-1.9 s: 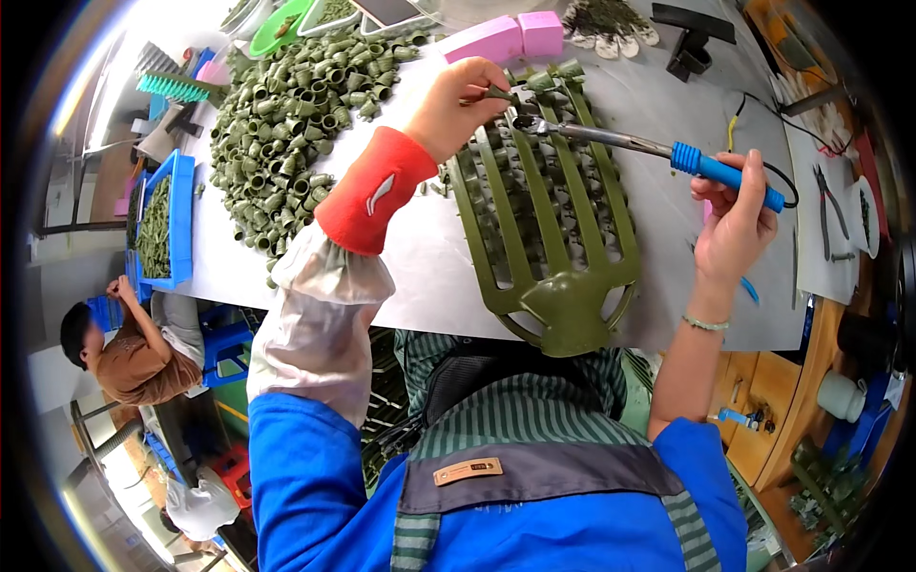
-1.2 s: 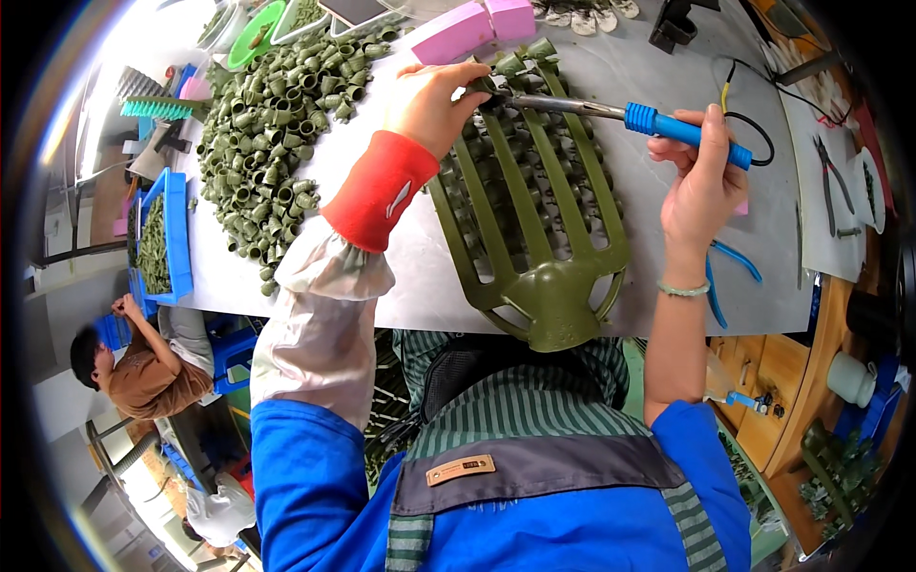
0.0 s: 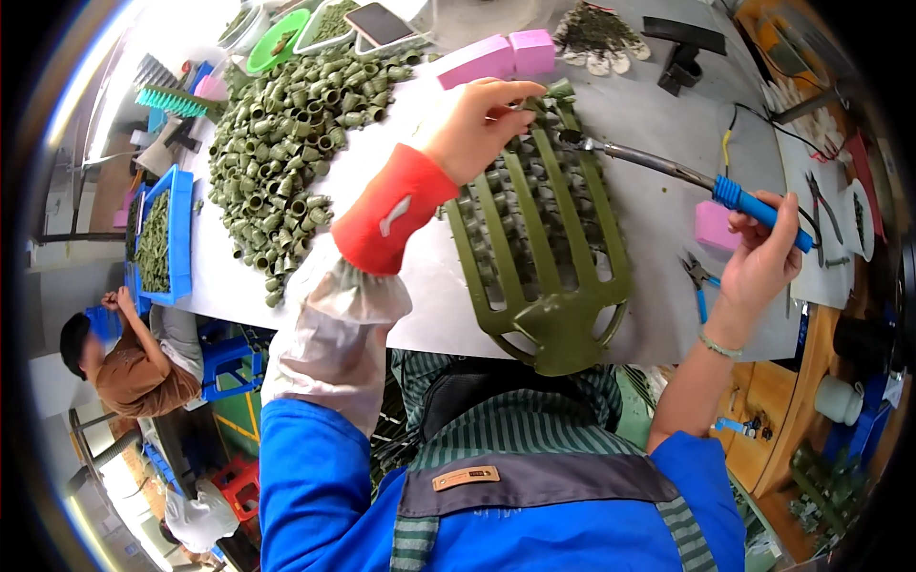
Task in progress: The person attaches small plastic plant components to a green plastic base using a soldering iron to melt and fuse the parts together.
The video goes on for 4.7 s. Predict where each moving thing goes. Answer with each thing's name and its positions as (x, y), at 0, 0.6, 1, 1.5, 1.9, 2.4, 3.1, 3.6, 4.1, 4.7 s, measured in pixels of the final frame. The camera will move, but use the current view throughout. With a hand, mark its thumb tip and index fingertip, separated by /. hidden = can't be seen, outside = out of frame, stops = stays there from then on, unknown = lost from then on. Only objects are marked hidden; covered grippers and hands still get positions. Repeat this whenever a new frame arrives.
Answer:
blue-handled soldering iron: (694, 177) (691, 163) (705, 187) (698, 197) (696, 196) (701, 201) (693, 196) (687, 186) (670, 171) (685, 189)
small green plastic cup: (532, 107) (575, 108) stops
small green plastic cup: hidden hidden hidden (373, 123) (374, 135) (387, 173) (387, 173) (387, 173) (387, 173) hidden
small green plastic cup: hidden hidden hidden hidden hidden hidden (365, 131) (498, 113) (540, 119) hidden
left hand: (527, 121)/(543, 95) (573, 119)/(573, 95) (551, 85)/(545, 68) (384, 130)/(377, 115) (364, 137)/(371, 121) (381, 136)/(393, 116) (376, 136)/(364, 122) (500, 129)/(505, 96) (538, 128)/(543, 106) (486, 83)/(486, 69)
right hand: (791, 200)/(761, 200) (766, 179)/(738, 178) (797, 210)/(771, 210) (797, 213)/(770, 214) (799, 214)/(769, 217) (807, 223)/(776, 224) (803, 213)/(770, 217) (789, 201)/(759, 203) (757, 183)/(728, 184) (784, 205)/(753, 206)

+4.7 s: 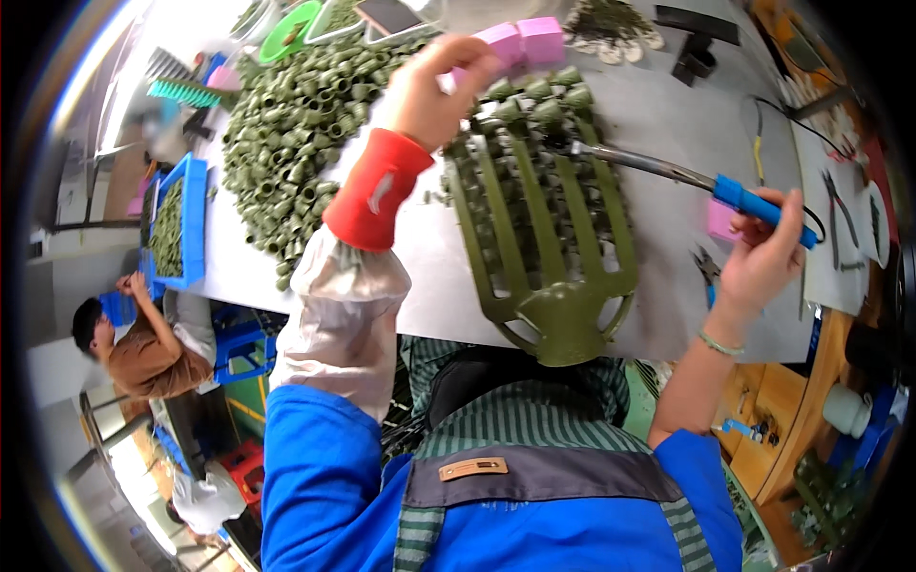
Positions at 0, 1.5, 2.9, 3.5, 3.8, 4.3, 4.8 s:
blue-handled soldering iron: (694, 177) (601, 155) (595, 180) (570, 172) (585, 186) (591, 206) (599, 212)
small green plastic cup: hidden hidden (428, 152) (448, 150) stops
small green plastic cup: hidden hidden hidden hidden hidden (369, 125) (419, 169)
left hand: (489, 70)/(489, 55) (485, 135)/(487, 110) (426, 168)/(430, 138) (448, 161)/(446, 136) (453, 163)/(449, 139) (389, 128)/(368, 131) (372, 128)/(385, 114)
right hand: (796, 197)/(764, 197) (697, 157)/(665, 163) (718, 178)/(679, 184) (673, 164)/(638, 175) (696, 177)/(663, 182) (721, 193)/(677, 206) (735, 199)/(689, 211)

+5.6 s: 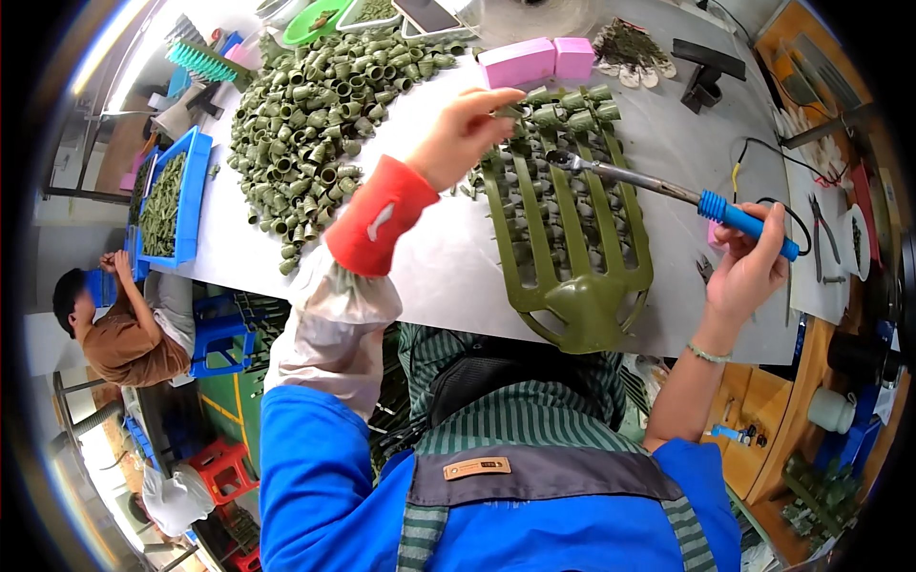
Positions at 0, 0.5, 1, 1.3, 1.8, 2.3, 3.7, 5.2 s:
blue-handled soldering iron: (681, 193) (669, 185) (679, 201) (676, 210) (711, 214) (722, 200) (714, 218) (699, 196)
small green plastic cup: (442, 165) (442, 165) (442, 165) (442, 165) (476, 113) (608, 126) (615, 133) hidden
small green plastic cup: (507, 113) (550, 131) (550, 138) (550, 138) (550, 138) (550, 138) (550, 138) hidden
small green plastic cup: hidden hidden hidden hidden hidden hidden (366, 189) (446, 122)
left hand: (503, 127)/(516, 99) (546, 142)/(554, 121) (520, 113)/(524, 94) (432, 161)/(435, 139) (478, 129)/(489, 100) (607, 135)/(614, 113) (357, 188)/(354, 176) (581, 147)/(589, 125)
right hand: (775, 210)/(745, 212) (750, 199)/(722, 200) (773, 215)/(743, 217) (773, 217)/(741, 222) (803, 237)/(773, 238) (795, 224)/(770, 222) (804, 235)/(779, 239) (776, 214)/(751, 213)

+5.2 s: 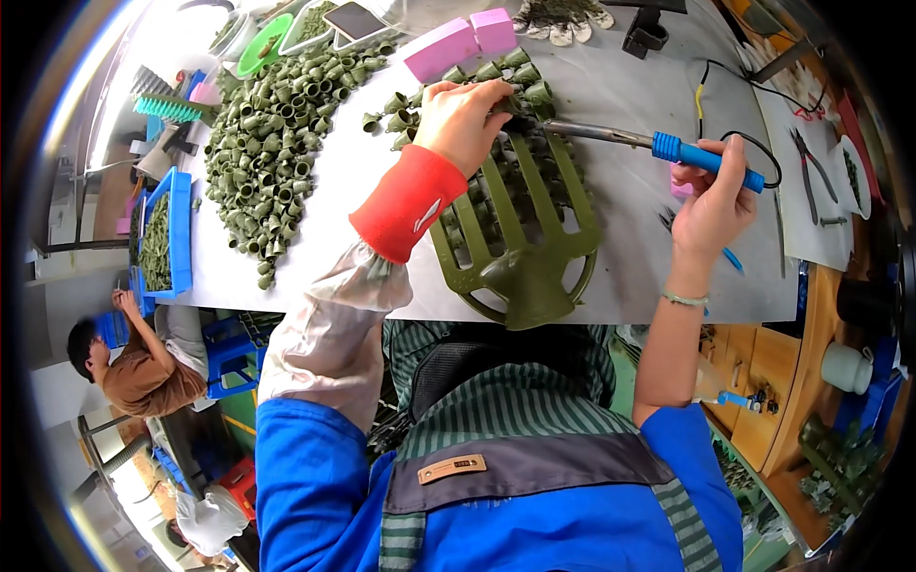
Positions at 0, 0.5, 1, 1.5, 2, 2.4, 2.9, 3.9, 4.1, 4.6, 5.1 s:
blue-handled soldering iron: (640, 140) (655, 155) (648, 166) (618, 162) (589, 152) (568, 148) (587, 160) (553, 166) (544, 169) (553, 176) (549, 188)
small green plastic cup: (371, 123) (371, 123) (378, 126) (343, 155) (428, 125) (442, 130) (443, 133) hidden hidden hidden hidden
left hand: (506, 116)/(510, 92) (505, 107)/(506, 82) (367, 132)/(382, 112) (343, 157)/(342, 136) (428, 144)/(430, 111) (445, 139)/(447, 117) (443, 132)/(445, 112) (405, 173)/(405, 145) (417, 168)/(414, 141) (421, 166)/(418, 143) (325, 184)/(312, 173)
right hand: (737, 143)/(706, 149) (760, 157)/(729, 165) (763, 161)/(727, 172) (739, 147)/(702, 160) (701, 143)/(666, 151) (669, 138)/(639, 146) (700, 147)/(666, 161) (666, 147)/(631, 159) (650, 148)/(619, 162) (668, 154)/(632, 167) (673, 156)/(632, 175)

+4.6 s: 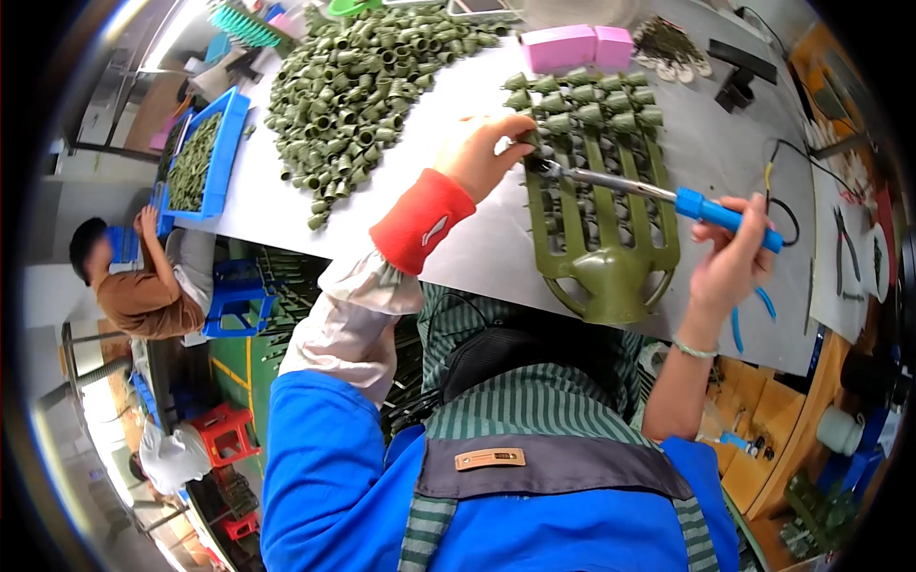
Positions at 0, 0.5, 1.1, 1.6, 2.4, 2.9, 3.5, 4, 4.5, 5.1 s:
blue-handled soldering iron: (661, 193) (656, 202) (669, 207) (678, 210) (708, 193) (719, 211) (730, 222) (759, 220) (752, 207) (747, 234)
small green plastic cup: hidden hidden (431, 153) (442, 148) (442, 148) (442, 148) (472, 105) (648, 131) (654, 136) (655, 138)
small green plastic cup: hidden hidden hidden (402, 115) (590, 130) (594, 129) (587, 135) stops
left hand: (528, 148)/(531, 126) (405, 141)/(395, 127) (425, 163)/(435, 141) (410, 113)/(413, 103) (590, 142)/(597, 121) (593, 132)/(594, 113) (477, 115)/(483, 94) (649, 142)/(658, 119) (651, 146)/(656, 125) (414, 129)/(398, 126)
right hand: (758, 203)/(727, 205) (764, 205)/(728, 211) (777, 214)/(742, 221) (786, 223)/(750, 228) (789, 217)/(761, 214) (805, 232)/(777, 231) (821, 249)/(790, 250) (829, 256)/(806, 249) (815, 238)/(789, 233) (830, 261)/(806, 260)

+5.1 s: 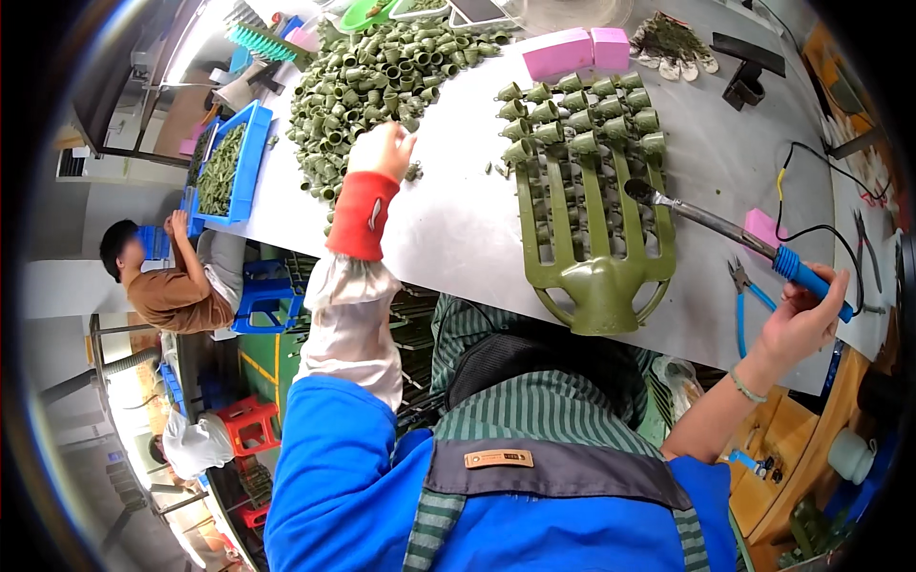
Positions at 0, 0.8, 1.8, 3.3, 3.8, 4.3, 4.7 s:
blue-handled soldering iron: (753, 243) (740, 236) (738, 217) (696, 217) (673, 202) (687, 233) (676, 234)
small green plastic cup: (412, 172) (412, 172) (412, 172) (550, 146) (562, 149) stops
small green plastic cup: hidden (405, 107) (628, 146) stops
left hand: (422, 140)/(407, 137) (409, 127)/(409, 115) (624, 156)/(631, 134) (542, 163)/(556, 131) (558, 162)/(567, 142) (432, 140)/(430, 129) (429, 174)/(419, 158)
right hand: (843, 273)/(818, 272) (845, 268)/(814, 272) (822, 249)/(793, 244) (794, 238)/(763, 238) (763, 223)/(735, 222) (796, 249)/(759, 252) (787, 247)/(749, 251)

